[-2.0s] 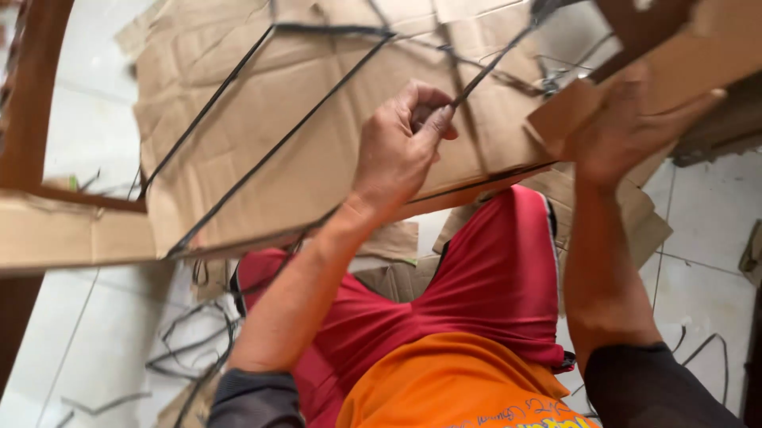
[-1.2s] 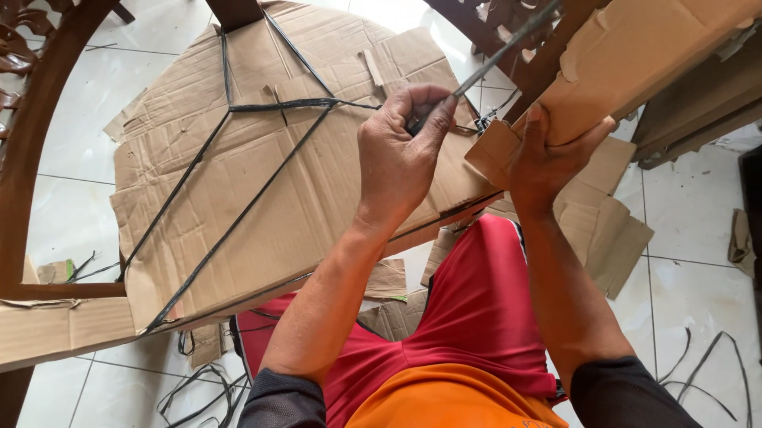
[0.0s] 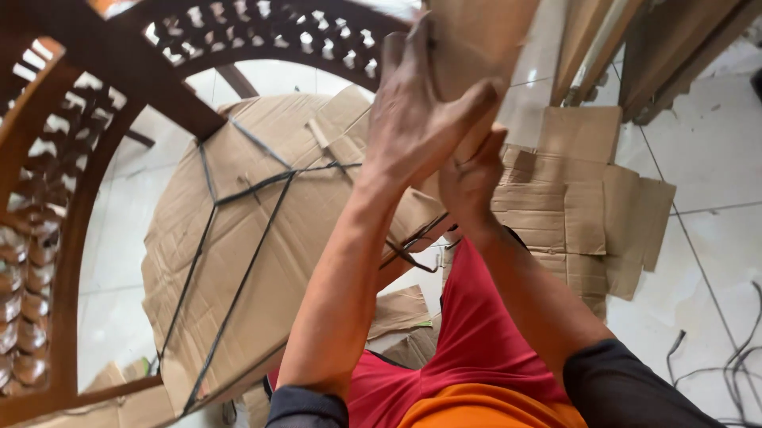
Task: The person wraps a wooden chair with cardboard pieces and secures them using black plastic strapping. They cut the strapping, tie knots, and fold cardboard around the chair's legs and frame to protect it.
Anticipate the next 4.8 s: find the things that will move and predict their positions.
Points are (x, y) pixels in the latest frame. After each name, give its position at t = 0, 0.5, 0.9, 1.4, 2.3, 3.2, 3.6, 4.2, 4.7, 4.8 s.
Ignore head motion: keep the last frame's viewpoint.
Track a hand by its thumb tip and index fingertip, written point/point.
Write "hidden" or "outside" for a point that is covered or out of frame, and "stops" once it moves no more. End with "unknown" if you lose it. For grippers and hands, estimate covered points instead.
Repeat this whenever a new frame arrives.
long folded cardboard sleeve: (470, 59) (457, 21) (488, 24) (476, 27) (471, 67) (466, 95) stops
black plastic strap: (431, 5) outside outside (487, 50) (487, 170) (461, 130) (472, 136) (481, 125) (455, 114) (459, 115)
left hand: (495, 87)/(427, 17) (509, 69)/(433, 17) (505, 68)/(436, 4) (511, 69)/(424, 23) (512, 86)/(419, 38) (467, 107)/(469, 119) (478, 113)/(457, 147) (476, 116)/(458, 136) (460, 137)/(457, 140) (453, 126)/(459, 130)
right hand: (468, 137)/(476, 144) (464, 162)/(475, 124) (512, 21)/outside (492, 32)/(494, 31) (496, 152)/(486, 155) (473, 148)/(458, 153) (469, 159)/(461, 166) (504, 140)/(505, 143) (473, 134)/(465, 116) (475, 130)/(471, 126)

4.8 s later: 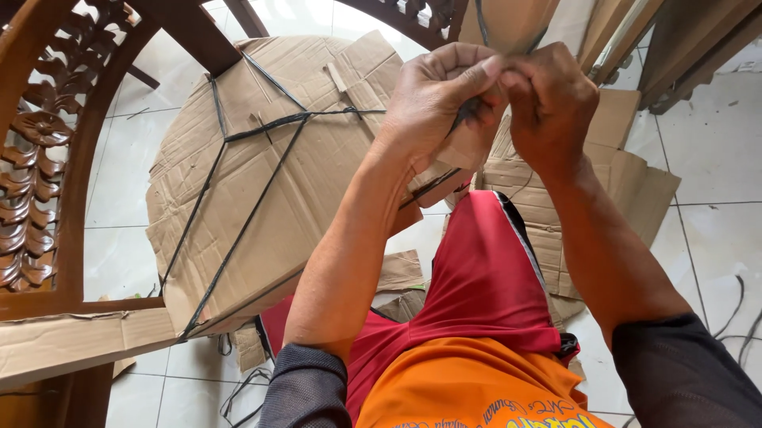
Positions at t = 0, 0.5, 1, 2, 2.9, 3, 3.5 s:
black plastic strap: (498, 53) (495, 41) (499, 49) (498, 38) (501, 57) (502, 58) (495, 53)
left hand: (493, 58)/(497, 67) (503, 43)/(486, 66) (487, 42)/(501, 44) (471, 33)/(495, 59) (495, 49)/(496, 73) (496, 54)/(501, 69) (481, 63)/(483, 61)
right hand: (513, 67)/(508, 66) (515, 52)/(530, 90) (503, 68)/(510, 78) (507, 58)/(508, 84) (514, 61)/(504, 91) stops

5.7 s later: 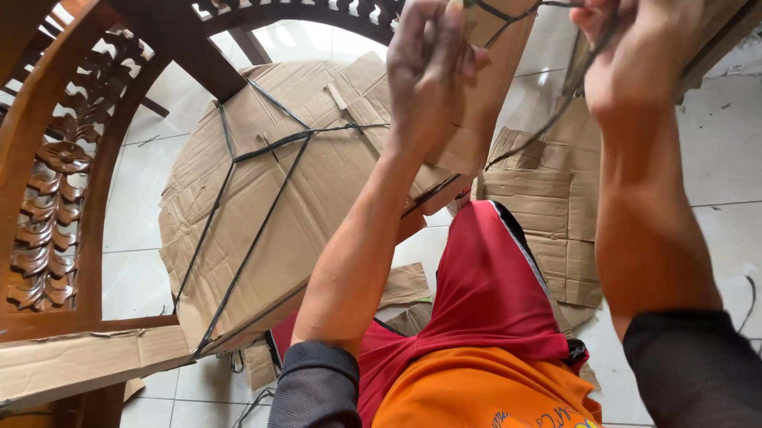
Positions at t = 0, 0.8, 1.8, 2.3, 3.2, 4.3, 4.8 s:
carved wooden chair with cardboard-covered seat: (280, 190) (261, 214) (249, 295) (234, 307) (197, 278) (264, 234) (291, 231)
short folded cardboard piece: hidden hidden (248, 344) (201, 425) outside (384, 255) (597, 232)
left hand: (455, 18)/(460, 23) (344, 263)/(307, 241) (280, 374)/(251, 387) outside outside (138, 351)/(125, 365) (133, 349)/(98, 373)

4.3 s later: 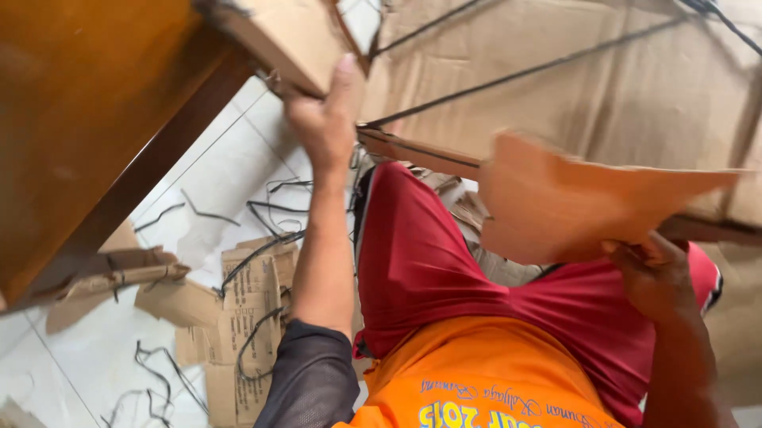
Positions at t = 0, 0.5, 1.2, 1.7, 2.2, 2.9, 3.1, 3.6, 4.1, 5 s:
carved wooden chair with cardboard-covered seat: (583, 77) (565, 97) (649, 71) (640, 65) (680, 66) (700, 77) (746, 90) outside outside outside
short folded cardboard piece: (583, 202) (727, 358) outside outside outside outside outside outside outside (730, 403)
left hand: (342, 62)/(308, 60) (332, 53)/(287, 43) (386, 76)/(335, 67) (380, 72)/(341, 49) (366, 66)/(326, 48) (686, 186)/(684, 116) (686, 204)/(688, 130) (733, 239)/(725, 169) (737, 248)/(732, 187) (739, 231)/(732, 167)
right hand: (607, 249)/(611, 241) outside/(752, 421) (710, 385)/(721, 381) outside outside outside (746, 295)/(753, 283) outside outside (686, 403)/(679, 392)

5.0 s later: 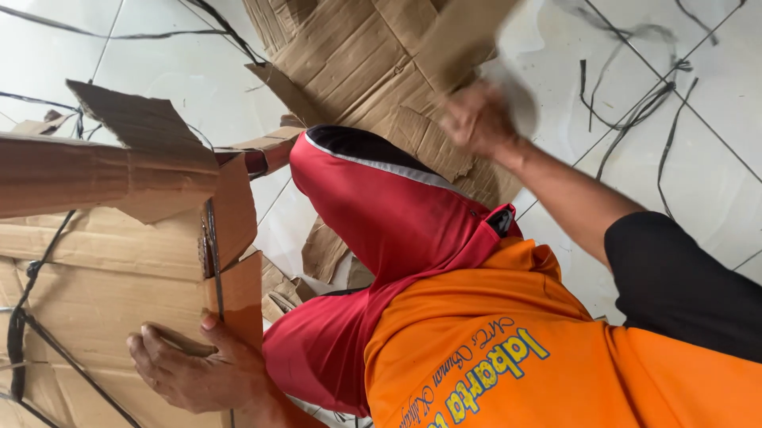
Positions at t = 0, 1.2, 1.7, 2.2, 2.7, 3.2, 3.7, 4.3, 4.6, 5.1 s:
carved wooden chair with cardboard-covered seat: (89, 309) (90, 325) (61, 348) (45, 422) outside stops
short folded cardboard piece: (467, 36) (316, 70) stops
black plastic strap: hidden (503, 14) (457, 6) (211, 51) (185, 5) (40, 178) (144, 101) (209, 191) (217, 184) (240, 208)
left hand: (203, 315)/(146, 328) (205, 319)/(147, 328) (200, 325)/(137, 339) (183, 342)/(126, 354) (48, 233)/outside outside/(22, 217) (68, 256)/(117, 250) (133, 204)/(170, 176) (161, 205)/(206, 187) (236, 224)/(274, 199)
right hand: (469, 98)/(457, 107) (522, 34)/(523, 29) (456, 25)/(462, 33) (210, 93)/(216, 96) (42, 103)/(40, 113) (41, 109)/(28, 111) (90, 63)/(78, 83) (108, 151)/(109, 152) (164, 181)/(170, 176) (287, 230)/(285, 233)

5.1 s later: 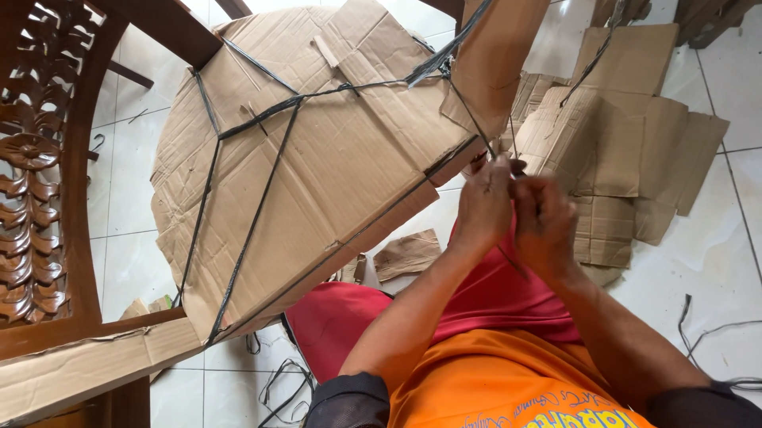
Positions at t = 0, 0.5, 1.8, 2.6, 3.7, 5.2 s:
black plastic strap: (498, 155) (495, 164) (494, 151) (485, 151) (475, 143) (478, 139)
left hand: (503, 157)/(524, 167) (506, 171)/(514, 193) (494, 141)/(499, 141) (490, 141)/(493, 147) (475, 149)/(475, 148) (482, 156)/(482, 164)
right hand: (522, 187)/(517, 188) (527, 212)/(520, 213) (511, 175)/(510, 179) (509, 224)/(502, 223) (489, 129)/(485, 134) (485, 133)/(484, 140)

